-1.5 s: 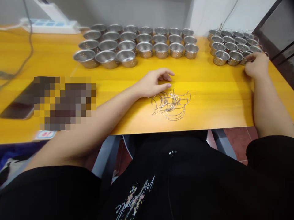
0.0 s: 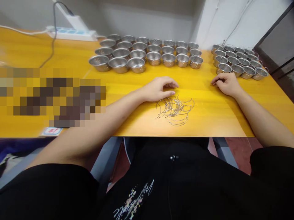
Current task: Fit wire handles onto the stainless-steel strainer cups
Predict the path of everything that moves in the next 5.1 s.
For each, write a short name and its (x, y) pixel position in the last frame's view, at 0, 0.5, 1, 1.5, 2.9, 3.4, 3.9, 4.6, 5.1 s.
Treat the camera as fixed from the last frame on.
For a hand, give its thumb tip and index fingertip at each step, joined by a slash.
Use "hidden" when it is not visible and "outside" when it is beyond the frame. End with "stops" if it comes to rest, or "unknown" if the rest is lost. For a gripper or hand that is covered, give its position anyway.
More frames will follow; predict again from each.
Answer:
right hand: (216, 85)/(211, 85) (215, 84)/(209, 85) (214, 84)/(208, 84) (207, 84)/(205, 84) (180, 96)/(177, 100) (179, 90)/(180, 93) (179, 97)/(179, 93) (183, 97)/(180, 97) (183, 100)/(179, 95)

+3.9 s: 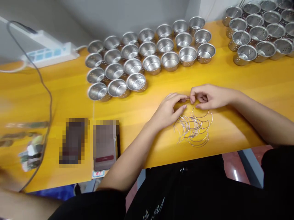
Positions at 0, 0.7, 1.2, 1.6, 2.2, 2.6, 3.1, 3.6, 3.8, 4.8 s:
curved wire handle: hidden hidden hidden hidden hidden (191, 109) (197, 107) (194, 102) (192, 97) (189, 101)
left hand: (186, 107)/(188, 103) (184, 105)/(187, 99) (185, 106)/(187, 100) (184, 106)/(187, 100) (185, 106)/(186, 102) (186, 107)/(189, 100) (186, 104)/(189, 98) (186, 103)/(189, 98) (186, 96)/(187, 99) (183, 99)/(185, 99)
right hand: (195, 109)/(193, 104) (198, 108)/(196, 109) (199, 111)/(195, 109) (197, 113)/(194, 113) (191, 110)/(188, 113) (191, 104)/(190, 105) (190, 104)/(194, 100) (189, 100)/(193, 95) (187, 97)/(193, 90) (191, 105)/(192, 102)

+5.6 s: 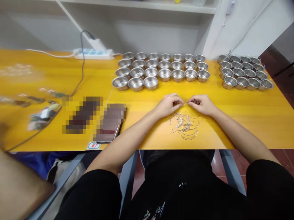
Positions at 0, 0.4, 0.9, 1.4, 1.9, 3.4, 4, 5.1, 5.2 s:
perforated stainless-steel strainer cup: (151, 82) (151, 82) (151, 82) (151, 82) (151, 82) (151, 83) (160, 84) (192, 103) (192, 103)
curved wire handle: (186, 104) (186, 101) (186, 100) (185, 99) (185, 101) (187, 98) (188, 97) (197, 88) (195, 90)
left hand: (180, 104)/(184, 105) (179, 102)/(184, 103) (178, 97)/(179, 98) (178, 97)/(178, 98) (177, 99)/(177, 99) (169, 90)/(165, 80) (168, 94)/(167, 87) (177, 96)/(176, 95) (177, 96)/(178, 94)
right hand: (188, 104)/(188, 106) (188, 102)/(189, 101) (189, 100)/(192, 99) (189, 100)/(192, 97) (191, 99)/(190, 101) (189, 100)/(191, 99) (189, 100)/(191, 99) (204, 85)/(207, 87) (203, 87)/(205, 88)

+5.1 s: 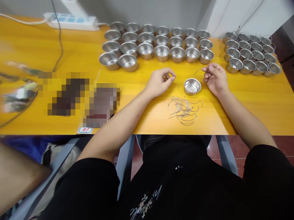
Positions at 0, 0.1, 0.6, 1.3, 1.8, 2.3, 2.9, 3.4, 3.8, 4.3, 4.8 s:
perforated stainless-steel strainer cup: (192, 87) (192, 87) (192, 87) (192, 87) (192, 87) (192, 87) (192, 87) (191, 87) (189, 86) (187, 86) (185, 86)
curved wire handle: (198, 70) (196, 72) (192, 80) (192, 76) (196, 76) (194, 75) (193, 75) (193, 77) (192, 78) stops
left hand: (175, 80)/(174, 78) (176, 79)/(176, 77) (188, 87)/(186, 85) (184, 82)/(181, 85) (177, 85)/(178, 82) (176, 85)/(178, 85) (178, 83)/(179, 82) (185, 81)/(185, 81) (185, 80)/(184, 80) (185, 79)/(183, 80) (183, 78)/(181, 79)
right hand: (207, 66)/(209, 70) (206, 69)/(207, 71) (202, 75)/(200, 74) (198, 77)/(200, 79) (197, 78)/(204, 80) (196, 76)/(203, 80) (199, 76)/(202, 80) (195, 79)/(201, 83) (192, 82)/(202, 85) (190, 83)/(199, 86) (188, 88)/(196, 87)

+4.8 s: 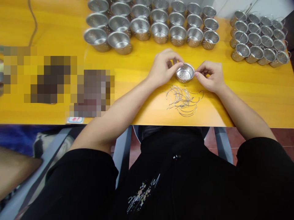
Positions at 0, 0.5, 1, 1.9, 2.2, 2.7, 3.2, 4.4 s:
perforated stainless-steel strainer cup: (185, 73) (184, 72) (181, 72) (185, 78) stops
curved wire handle: (190, 65) (189, 64) (186, 64) (188, 69) (188, 67) (191, 71) stops
left hand: (183, 65)/(181, 67) (186, 62)/(179, 64) (184, 64)/(179, 66) (184, 66)/(185, 68) (181, 66)/(185, 66) (187, 71)/(185, 71) (184, 71)/(184, 74) (187, 70)/(184, 71)
right hand: (189, 76)/(196, 76) (193, 71)/(194, 72) (188, 74)/(189, 76) (188, 84)/(189, 79) (189, 84)/(192, 78) (193, 78)/(193, 80) (192, 78)/(193, 78) (193, 73)/(193, 76)

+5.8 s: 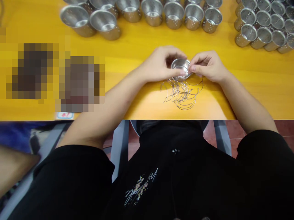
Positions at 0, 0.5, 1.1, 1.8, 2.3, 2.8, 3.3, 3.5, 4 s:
perforated stainless-steel strainer cup: (181, 69) (179, 66) (180, 66) (179, 64) (187, 60) (187, 60) (186, 61) stops
curved wire handle: (187, 62) (183, 57) (183, 60) (182, 59) (186, 53) (186, 53) stops
left hand: (184, 76)/(187, 61) (182, 82)/(191, 53) (183, 82)/(192, 48) (181, 80)/(193, 40) (182, 61)/(178, 54) (182, 60)/(181, 57) (183, 68)/(184, 49) (183, 69)/(184, 52) (183, 69)/(186, 56)
right hand: (187, 71)/(191, 68) (181, 59)/(187, 65) (176, 64)/(185, 68) (174, 65)/(185, 69) (188, 51)/(192, 55) (186, 51)/(192, 52) (190, 51)/(198, 44) (189, 54)/(196, 44) (187, 58)/(189, 53)

